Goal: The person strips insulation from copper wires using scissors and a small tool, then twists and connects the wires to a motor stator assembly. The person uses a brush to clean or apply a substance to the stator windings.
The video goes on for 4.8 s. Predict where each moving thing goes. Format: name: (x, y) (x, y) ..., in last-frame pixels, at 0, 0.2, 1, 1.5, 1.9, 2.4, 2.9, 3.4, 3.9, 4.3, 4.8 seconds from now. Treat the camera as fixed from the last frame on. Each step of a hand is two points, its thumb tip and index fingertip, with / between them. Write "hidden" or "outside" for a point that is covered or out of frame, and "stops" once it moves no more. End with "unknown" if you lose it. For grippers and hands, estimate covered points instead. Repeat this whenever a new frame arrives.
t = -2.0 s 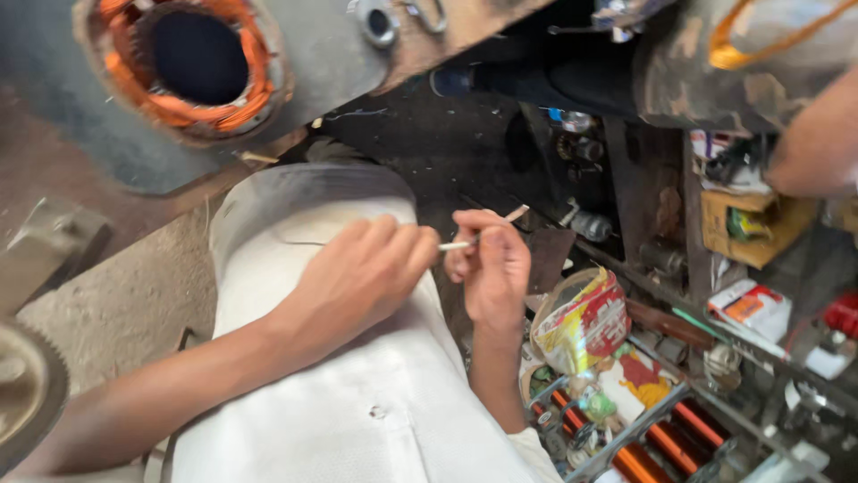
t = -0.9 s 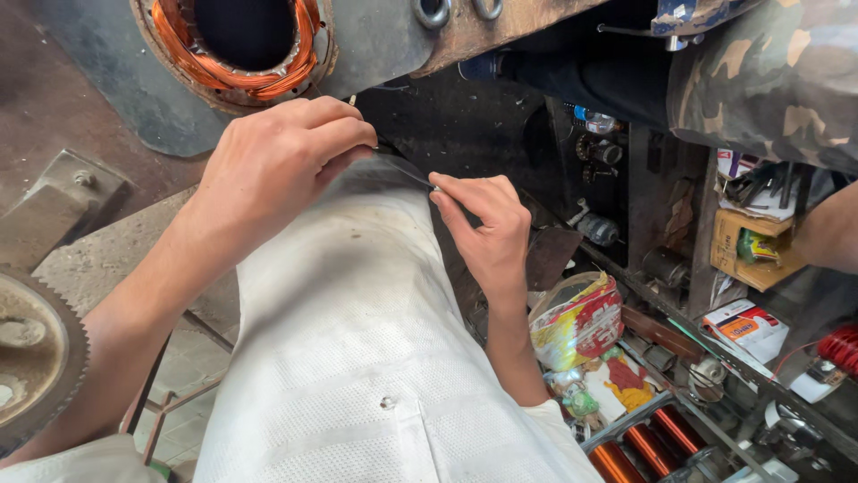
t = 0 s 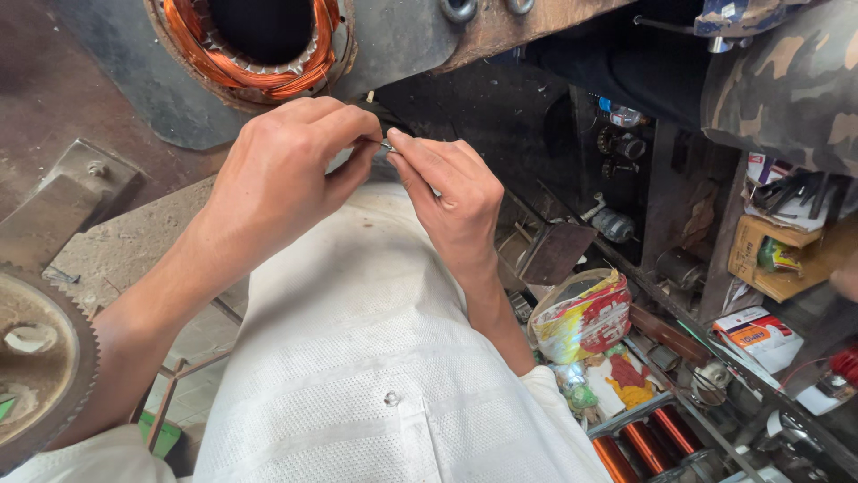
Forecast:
white insulating sleeve: hidden hidden (398, 133) (371, 137) (344, 140) (364, 134) stops
white insulating sleeve: hidden hidden outside outside outside outside outside outside (202, 221) (450, 325) (524, 299)
black lead wire: (385, 145) (386, 144) (435, 143) (403, 131) (325, 59) (325, 139) (325, 194) stops
black lead wire: hidden hidden hidden hidden hidden (291, 323) (276, 302) (291, 361) (305, 358) (382, 336) (428, 304)
left hand: (373, 153)/(367, 137) (369, 150)/(369, 134) (325, 144)/(323, 129) (307, 256)/(306, 194) (109, 355)/(163, 291) (254, 318)/(221, 315) (249, 318)/(226, 320) (289, 370)/(264, 352) (312, 368)/(280, 358) (370, 346)/(352, 357) (407, 304)/(405, 307)
right hand: (390, 156)/(394, 128) (384, 155)/(391, 122) (408, 161)/(416, 131) (369, 240)/(331, 228) (322, 274)/(285, 285) (307, 357)/(307, 294) (311, 300)/(313, 294) outside (13, 126)/(5, 119) (419, 354)/(409, 315) (514, 305)/(491, 270)

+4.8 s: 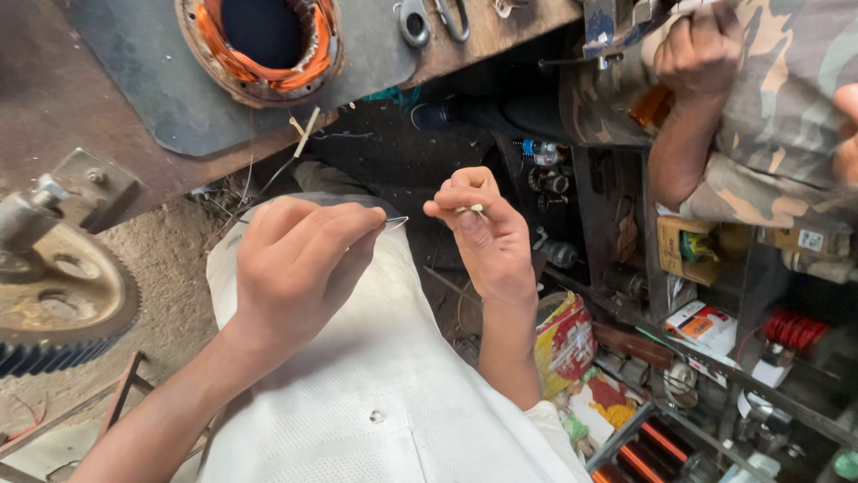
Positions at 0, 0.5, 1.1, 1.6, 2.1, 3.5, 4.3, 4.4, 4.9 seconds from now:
white insulating sleeve: (472, 209) (471, 185) (473, 154) (481, 174) (486, 195) hidden hidden hidden hidden
black lead wire: (393, 220) (412, 189) (418, 157) (414, 175) (422, 202) hidden (277, 205) (268, 176) (306, 143)
left hand: (373, 230)/(373, 217) (390, 203)/(400, 179) (413, 167)/(408, 131) (424, 198)/(407, 151) (418, 214)/(395, 198) (315, 284)/(297, 251) (279, 209)/(270, 202) (268, 185)/(262, 174) (292, 145)/(288, 123)
right hand: (465, 218)/(442, 196) (469, 189)/(462, 169) (455, 162)/(466, 140) (460, 182)/(481, 161) (462, 202)/(479, 179) (341, 207)/(336, 188) (328, 152)/(320, 144) (334, 151)/(329, 140) (326, 158)/(327, 145)

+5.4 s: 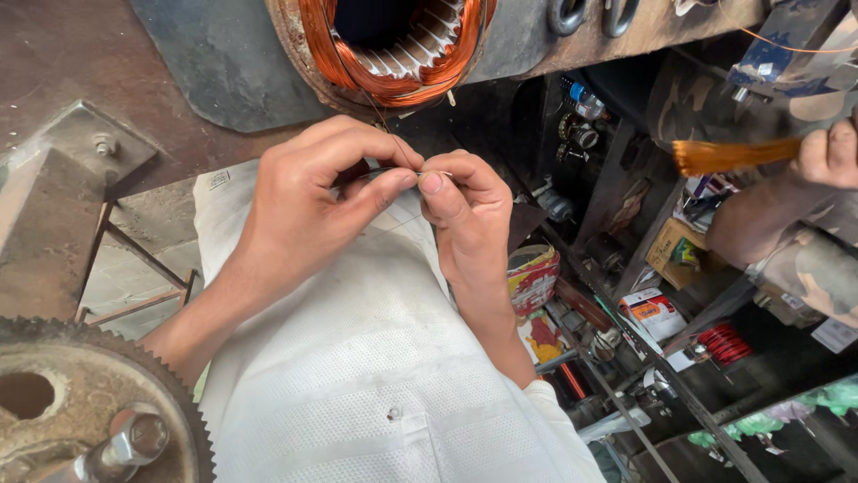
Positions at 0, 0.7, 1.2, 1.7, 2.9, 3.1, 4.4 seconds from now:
black lead wire: (417, 173) (397, 171) (393, 162) (394, 159) (385, 150) (372, 158) hidden
left hand: (408, 176)/(405, 157) (394, 170)/(385, 150) (384, 167)/(375, 146) (382, 169)/(376, 149) (369, 153)/(362, 129) (369, 150)/(363, 128) (374, 146)/(366, 126)
right hand: (433, 182)/(431, 176) (401, 190)/(403, 168) (388, 191)/(394, 173) (409, 157)/(413, 142) (384, 146)/(391, 130) (369, 167)/(375, 146) (419, 138)/(389, 135)

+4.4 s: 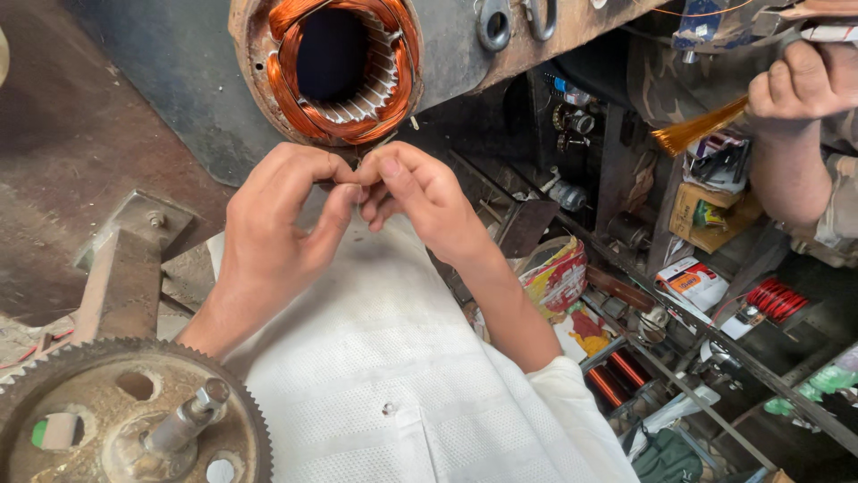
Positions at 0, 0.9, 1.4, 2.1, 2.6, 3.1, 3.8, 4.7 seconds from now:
black lead wire: hidden (357, 180) (355, 199) (361, 189) (358, 195) (354, 200) (360, 188) (356, 199)
left hand: (349, 188)/(338, 176) (348, 196)/(342, 183) (344, 192)/(336, 179) (348, 192)/(340, 185) (356, 202)/(351, 190) (343, 197)/(338, 187) stops
right hand: (389, 172)/(366, 175) (359, 182)/(361, 174) (368, 224)/(366, 213) (369, 189)/(372, 183) (376, 191)/(382, 185) (373, 195)/(372, 192) (364, 212)/(374, 194) (364, 202)/(374, 188)

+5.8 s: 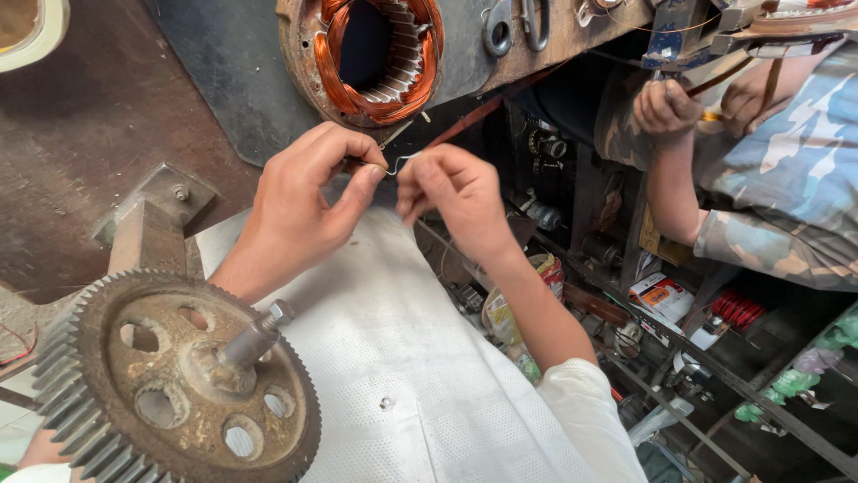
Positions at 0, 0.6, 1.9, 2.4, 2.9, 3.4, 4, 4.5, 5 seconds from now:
grey-handled scissors: (516, 24) (514, 37) (516, 39) (527, 46) stops
white insulating sleeve: hidden hidden hidden (374, 234) (452, 226) (472, 205) (427, 176) (432, 185) (423, 176)
black lead wire: hidden hidden hidden hidden (483, 188) (483, 188) (483, 188) (463, 202) (448, 213)
black lead wire: (386, 172) (356, 168) (378, 170) (365, 209) (420, 205) (445, 197) (420, 173) (455, 202) (460, 201)
left hand: (376, 169)/(371, 158) (376, 174)/(372, 164) (368, 160)/(380, 168) (361, 154)/(394, 145) (370, 190)/(397, 153) (402, 181)/(414, 166) (404, 182)/(413, 163) (405, 177)/(414, 157) (401, 182)/(407, 162)
right hand: (425, 156)/(417, 158) (511, 64)/(519, 40) (488, 86)/(530, 45) (376, 248)/(375, 211) (454, 228)/(453, 210) (471, 212)/(477, 193) (426, 182)/(437, 159) (427, 196)/(441, 175) (424, 191)/(441, 171)

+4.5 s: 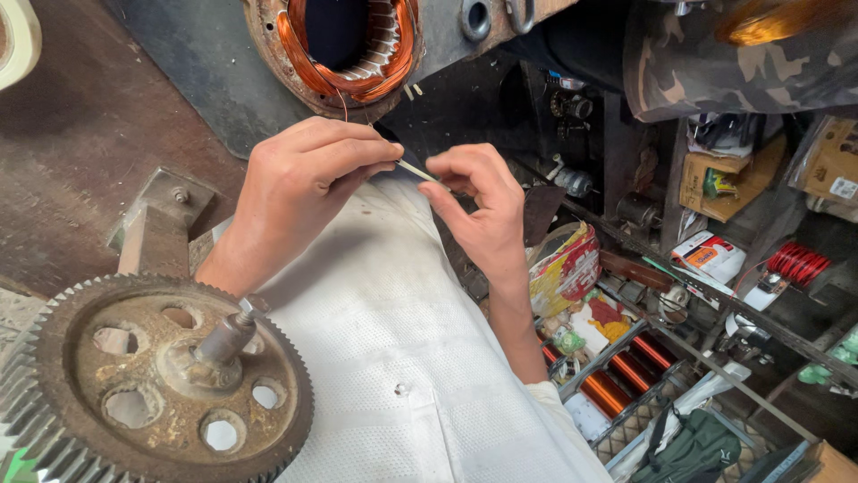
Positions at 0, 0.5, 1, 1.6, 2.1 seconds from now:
white insulating sleeve: (409, 93) (409, 93) (425, 134) (485, 202) (437, 199)
white insulating sleeve: (418, 172) (410, 163) (417, 171) (470, 164) (438, 164)
black lead wire: (445, 188) (435, 200) (428, 209) hidden hidden
black lead wire: (445, 186) (451, 185) (456, 183) (505, 172) (487, 170)
left hand: (387, 167)/(392, 146) (384, 173)/(385, 152) (375, 176)/(379, 171) (421, 165)/(425, 157) (411, 166)/(396, 143)
right hand: (418, 183)/(429, 159) (417, 178)/(431, 155) (400, 131)/(415, 107) (448, 125)/(443, 102) (422, 132)/(397, 121)

